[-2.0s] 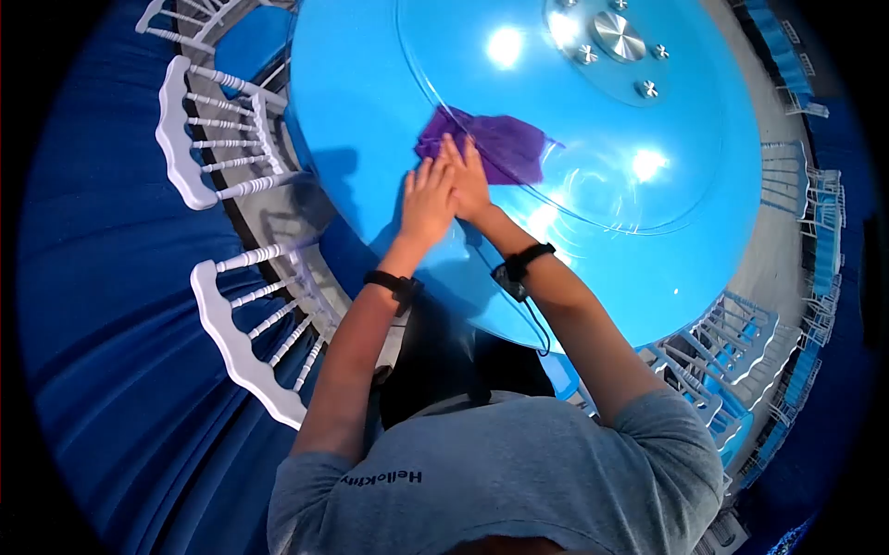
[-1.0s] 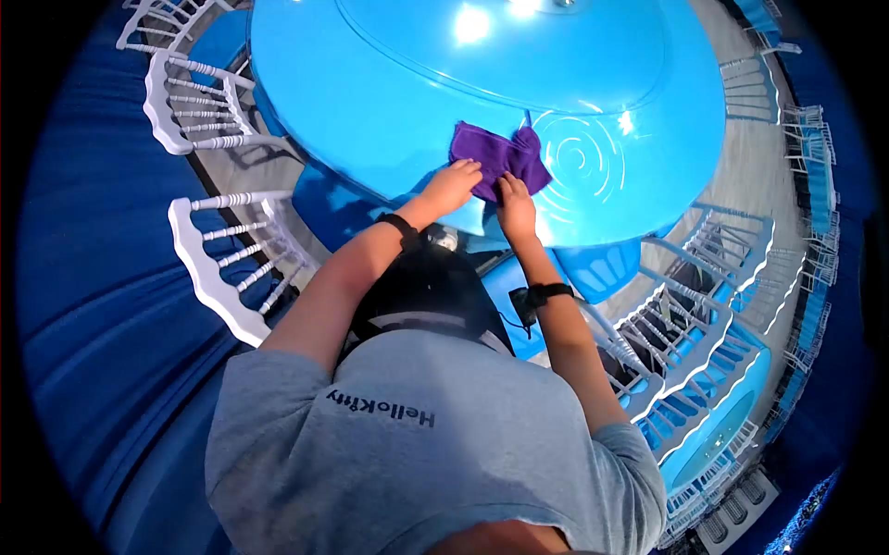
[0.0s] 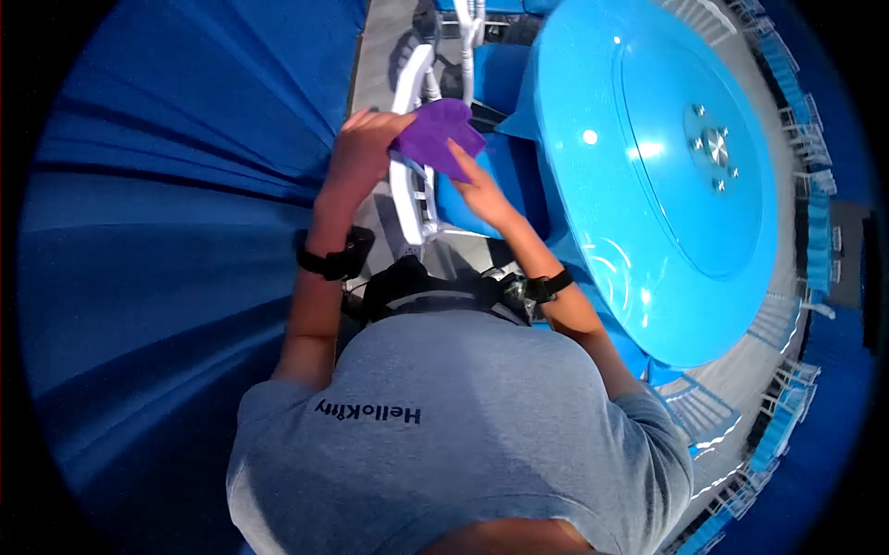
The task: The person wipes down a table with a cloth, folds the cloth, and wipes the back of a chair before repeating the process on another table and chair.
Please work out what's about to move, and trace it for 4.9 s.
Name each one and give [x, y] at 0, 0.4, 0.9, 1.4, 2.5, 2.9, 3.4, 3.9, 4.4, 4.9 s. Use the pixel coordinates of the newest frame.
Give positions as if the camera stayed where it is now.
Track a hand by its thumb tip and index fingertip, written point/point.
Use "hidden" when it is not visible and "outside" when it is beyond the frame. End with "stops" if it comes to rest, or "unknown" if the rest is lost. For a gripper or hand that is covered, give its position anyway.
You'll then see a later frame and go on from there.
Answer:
purple cloth: [439, 136] [405, 152] [460, 145] [500, 158] [397, 142] [407, 119] [427, 123] [463, 113] [473, 203] [471, 83]
left hand: [393, 136]/[417, 116] [408, 146]/[404, 138] [467, 137]/[464, 115] [513, 158]/[530, 125] [414, 145]/[419, 152] [431, 110]/[434, 115] [443, 102]/[438, 100] [481, 100]/[497, 102] [455, 192]/[481, 193] [469, 81]/[487, 81]
right hand: [453, 178]/[447, 143] [396, 201]/[393, 155] [449, 191]/[448, 149] [488, 195]/[515, 151] [395, 166]/[414, 168] [421, 117]/[423, 136] [448, 126]/[443, 132] [483, 118]/[474, 132] [474, 217]/[489, 224] [464, 78]/[493, 84]

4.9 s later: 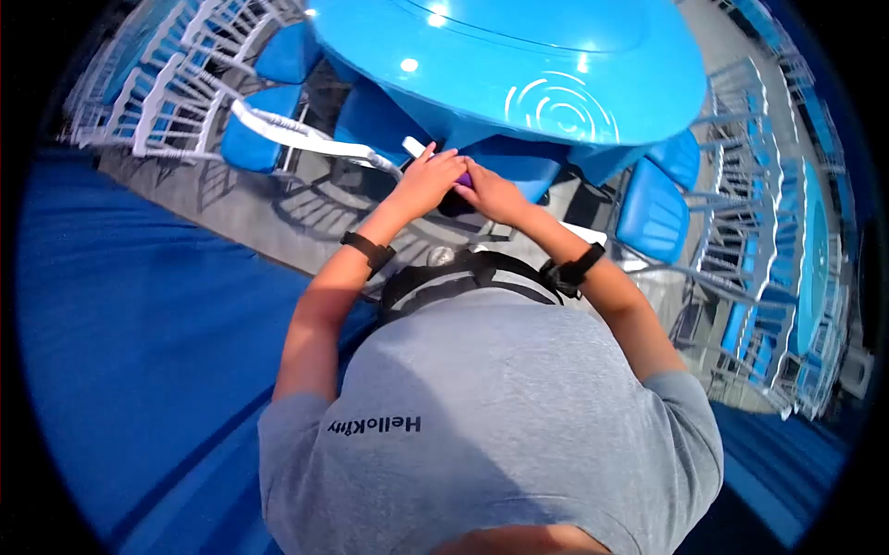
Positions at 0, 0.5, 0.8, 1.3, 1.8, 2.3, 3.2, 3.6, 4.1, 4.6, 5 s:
purple cloth: [463, 182] [418, 157] [447, 168] [553, 221] [507, 198] [586, 227] [498, 186] [448, 156] [270, 129] [286, 136] [309, 132]
left hand: [457, 183]/[466, 165] [424, 184]/[431, 143] [496, 207]/[510, 186] [554, 242]/[558, 213] [498, 215]/[507, 197] [574, 247]/[582, 233] [507, 190]/[484, 193] [434, 167]/[437, 160] [266, 132]/[273, 127] [299, 128]/[297, 138] [305, 138]/[317, 141]
right hand: [459, 188]/[467, 159] [432, 166]/[438, 167] [498, 197]/[502, 200] [585, 234]/[597, 226] [512, 212]/[526, 205] [594, 238]/[599, 229] [512, 195]/[514, 209] [460, 164]/[462, 177] [286, 145]/[307, 137] [283, 141]/[310, 149] [315, 143]/[333, 140]

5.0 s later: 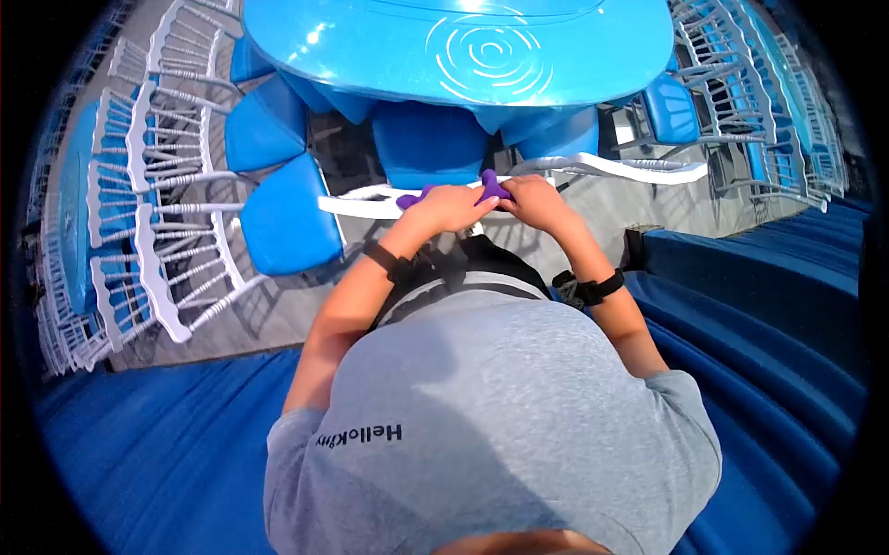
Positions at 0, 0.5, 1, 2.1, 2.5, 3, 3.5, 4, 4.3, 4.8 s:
purple cloth: [472, 193] [368, 202] [445, 206] [418, 166] [412, 158] [463, 156] [504, 146] [500, 151] [494, 151] [506, 147]
left hand: [492, 202]/[483, 197] [351, 189]/[350, 196] [450, 202]/[444, 200] [412, 167]/[415, 161] [394, 180]/[405, 153] [460, 186]/[464, 153] [498, 167]/[506, 145] [492, 165]/[497, 147] [495, 165]/[510, 144] [494, 165]/[512, 142]
right hand: [495, 201]/[501, 189] [356, 205]/[384, 202] [436, 200]/[459, 205] [437, 158]/[450, 160] [447, 188]/[443, 151] [485, 184]/[489, 146] [531, 163]/[528, 142] [523, 162]/[513, 150] [528, 154]/[520, 134] [536, 149]/[529, 135]

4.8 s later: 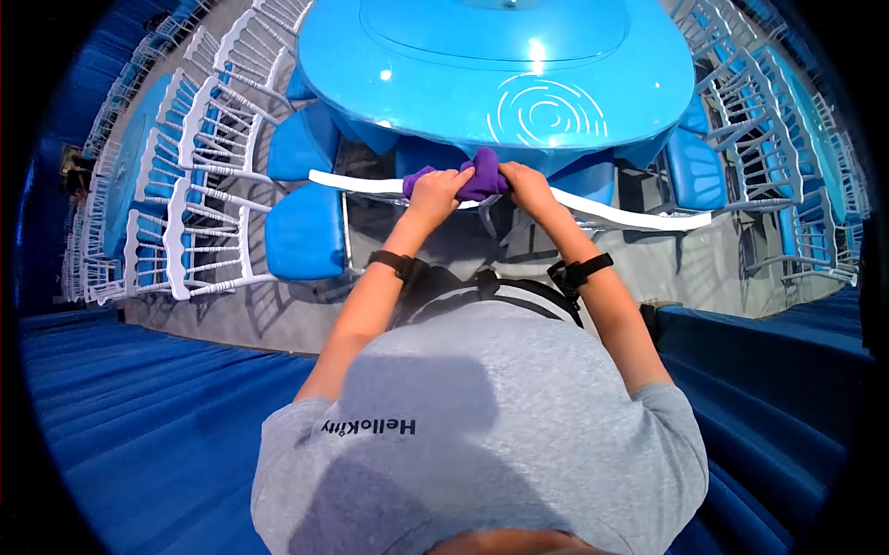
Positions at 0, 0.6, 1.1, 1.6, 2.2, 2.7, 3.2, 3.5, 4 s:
purple cloth: [469, 178] [453, 186] [393, 187] [363, 186] [394, 189] [381, 182] [315, 162] [277, 197] [156, 260]
left hand: [455, 193]/[473, 172] [444, 204]/[459, 171] [374, 201]/[376, 174] [355, 188]/[358, 175] [372, 173]/[367, 180] [368, 175]/[368, 179] [306, 169]/[311, 166] [269, 205]/[272, 201] [148, 276]/[144, 267]
right hand: [504, 183]/[497, 168] [500, 191]/[492, 166] [413, 208]/[414, 178] [389, 193]/[377, 173] [397, 183]/[411, 192] [374, 174]/[402, 192] [314, 164]/[334, 181] [273, 198]/[292, 202] [170, 262]/[167, 252]

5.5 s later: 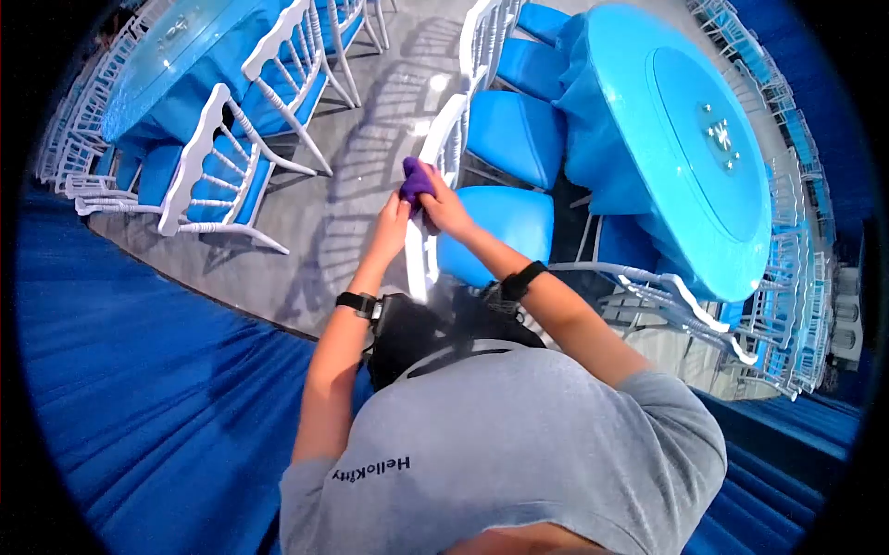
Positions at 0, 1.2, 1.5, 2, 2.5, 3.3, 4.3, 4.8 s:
purple cloth: [417, 182] [417, 194] [425, 207] [426, 227] [410, 208] [422, 195] [448, 152] [443, 202]
left hand: [405, 201]/[408, 192] [442, 221]/[424, 182] [406, 213]/[408, 186] [403, 210]/[408, 201] [372, 181]/[380, 167] [423, 198]/[428, 196] [459, 171]/[459, 162] [459, 220]/[458, 219]
right hand: [423, 196]/[421, 161] [441, 212]/[417, 221] [426, 221]/[424, 215] [422, 248]/[429, 225] [458, 218]/[447, 204] [417, 209]/[432, 203] [434, 183]/[446, 172] [444, 233]/[449, 214]

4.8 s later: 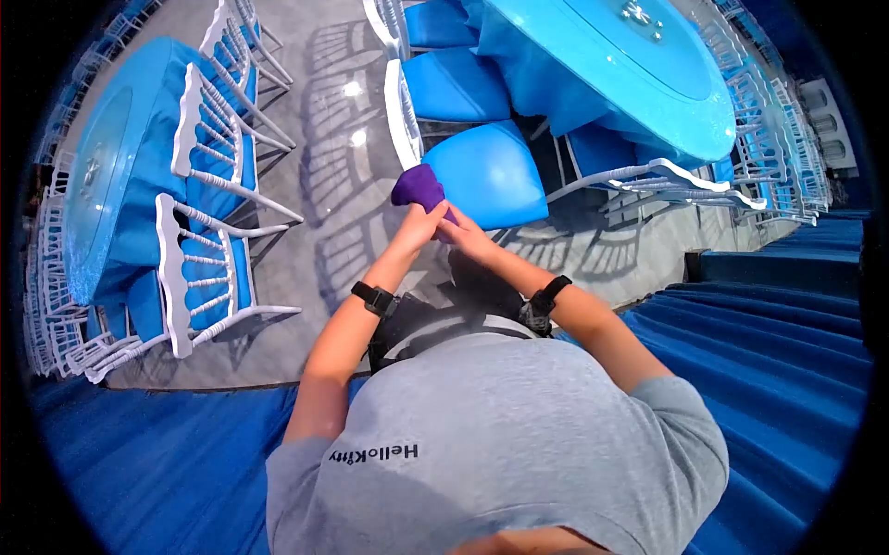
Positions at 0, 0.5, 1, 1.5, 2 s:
purple cloth: [422, 193] [427, 198] [408, 162] [394, 130] [397, 75]
left hand: [445, 201]/[444, 201] [430, 209]/[440, 208] [420, 172]/[406, 161] [392, 115]/[402, 118] [386, 74]/[409, 86]
right hand: [438, 220]/[433, 200] [435, 230]/[444, 193] [418, 197]/[418, 168] [398, 124]/[400, 126] [382, 84]/[408, 72]

